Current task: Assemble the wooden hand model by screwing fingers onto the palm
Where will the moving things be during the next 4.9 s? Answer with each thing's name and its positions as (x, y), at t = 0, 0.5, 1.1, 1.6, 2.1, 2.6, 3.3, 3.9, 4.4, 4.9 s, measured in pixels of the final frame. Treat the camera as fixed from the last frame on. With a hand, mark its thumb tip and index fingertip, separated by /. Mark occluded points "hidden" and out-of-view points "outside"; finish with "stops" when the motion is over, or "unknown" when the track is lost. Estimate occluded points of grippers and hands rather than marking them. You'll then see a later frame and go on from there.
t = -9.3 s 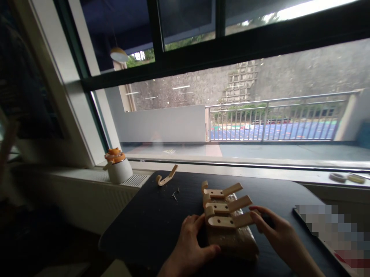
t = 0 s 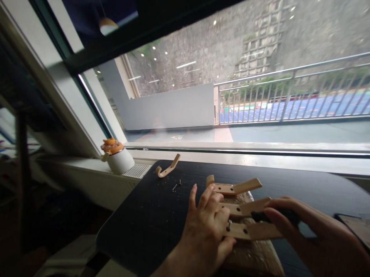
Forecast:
black-handled screwdriver: (271, 216) (267, 222) (263, 223) (260, 221) (250, 216) (230, 203) stops
wooden palm block with curved fingers: (246, 229) (244, 222) (247, 220) (248, 221) (247, 221) (245, 222) stops
left hand: (236, 238)/(231, 216) (238, 240)/(234, 220) (241, 239)/(239, 222) (240, 238)/(239, 223) (232, 229)/(236, 225) (227, 227)/(234, 230) (229, 225)/(227, 225) stops
right hand: (264, 215)/(261, 210) (264, 218)/(259, 213) (254, 218)/(255, 218) (254, 215)/(257, 218) (243, 208)/(246, 211) (221, 195)/(226, 199) (222, 195)/(228, 201) (226, 198)/(217, 193) (228, 195)/(215, 188) (227, 194)/(214, 191)

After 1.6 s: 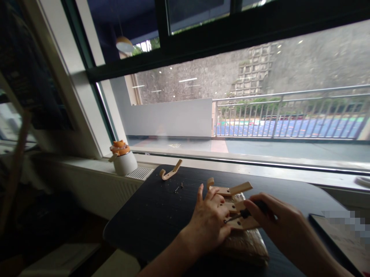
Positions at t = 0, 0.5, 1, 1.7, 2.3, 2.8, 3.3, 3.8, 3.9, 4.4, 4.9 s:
black-handled screwdriver: (251, 210) (243, 206) (228, 197) stops
left hand: (235, 228)/(234, 217) (229, 222)/(232, 218) (225, 220)/(231, 222) (226, 219)/(225, 219) (227, 219)/(225, 218) (227, 219)/(225, 219) (227, 220)/(226, 220) (225, 220)/(227, 220) stops
right hand: (246, 204)/(249, 209) (238, 199)/(241, 204) (221, 190)/(225, 195) (222, 190)/(227, 196) (226, 192)/(218, 189) (227, 190)/(217, 185) (226, 189)/(216, 188) (225, 192)/(231, 194) (223, 190)/(230, 192) (222, 189)/(230, 193) (226, 190)/(228, 192)

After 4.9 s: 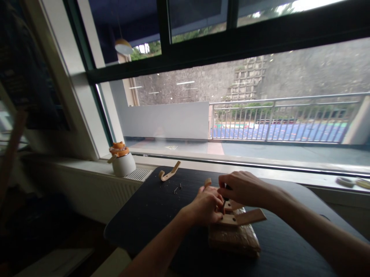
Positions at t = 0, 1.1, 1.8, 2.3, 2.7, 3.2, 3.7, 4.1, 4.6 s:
right hand: (223, 189)/(224, 191) (224, 194)/(221, 189) (228, 196)/(227, 200) (228, 194)/(227, 197) (224, 195)/(222, 194) (222, 196)/(221, 194) (220, 189)/(224, 193) (224, 190)/(225, 194) (223, 193)/(225, 194)

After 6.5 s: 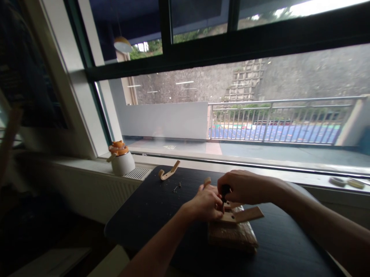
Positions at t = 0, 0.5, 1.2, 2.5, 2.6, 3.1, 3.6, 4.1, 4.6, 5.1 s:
black-handled screwdriver: (224, 193) (229, 194) (223, 191) (225, 192) (225, 191) (224, 193) (224, 193) (224, 194) (224, 194) (215, 192)
small metal screw: hidden hidden hidden hidden hidden (221, 214) (221, 214) (221, 214) (221, 214) (212, 211)
left hand: (223, 216)/(223, 215) (223, 216)/(223, 216) (223, 214)/(221, 215) (222, 215)/(221, 216) (223, 215)/(222, 215) (216, 215)/(216, 184) (212, 213)/(205, 195) (211, 215)/(210, 205) (210, 220)/(218, 216) (205, 213)/(208, 206)
right hand: (230, 197)/(226, 200) (231, 197)/(226, 196) (226, 194)/(225, 196) (223, 190)/(225, 190) (225, 194)/(223, 193) (220, 191)/(225, 193) (219, 190)/(224, 193) (220, 190)/(224, 192) (219, 190)/(223, 193) (213, 188)/(215, 192)

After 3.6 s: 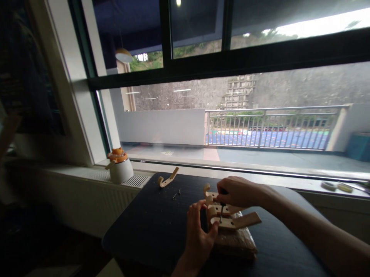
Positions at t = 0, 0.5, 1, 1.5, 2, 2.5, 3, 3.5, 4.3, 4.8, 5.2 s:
black-handled screwdriver: (223, 199) (223, 199) (222, 199) (215, 198) stops
small metal screw: (221, 220) (221, 220) (221, 220) (212, 217) hidden hidden hidden hidden hidden hidden hidden
left hand: (211, 219)/(205, 201) (211, 221)/(209, 211) (210, 226)/(217, 222) (205, 220)/(208, 213) (209, 217)/(213, 215) stops
right hand: (218, 196)/(223, 198) (219, 196)/(222, 198) (218, 195)/(222, 199) (212, 194)/(214, 197) (212, 194)/(214, 197) (214, 198)/(209, 193) (211, 195)/(209, 193) (210, 193)/(213, 196) (214, 194)/(210, 192) (216, 199)/(211, 195) (210, 194)/(215, 196)

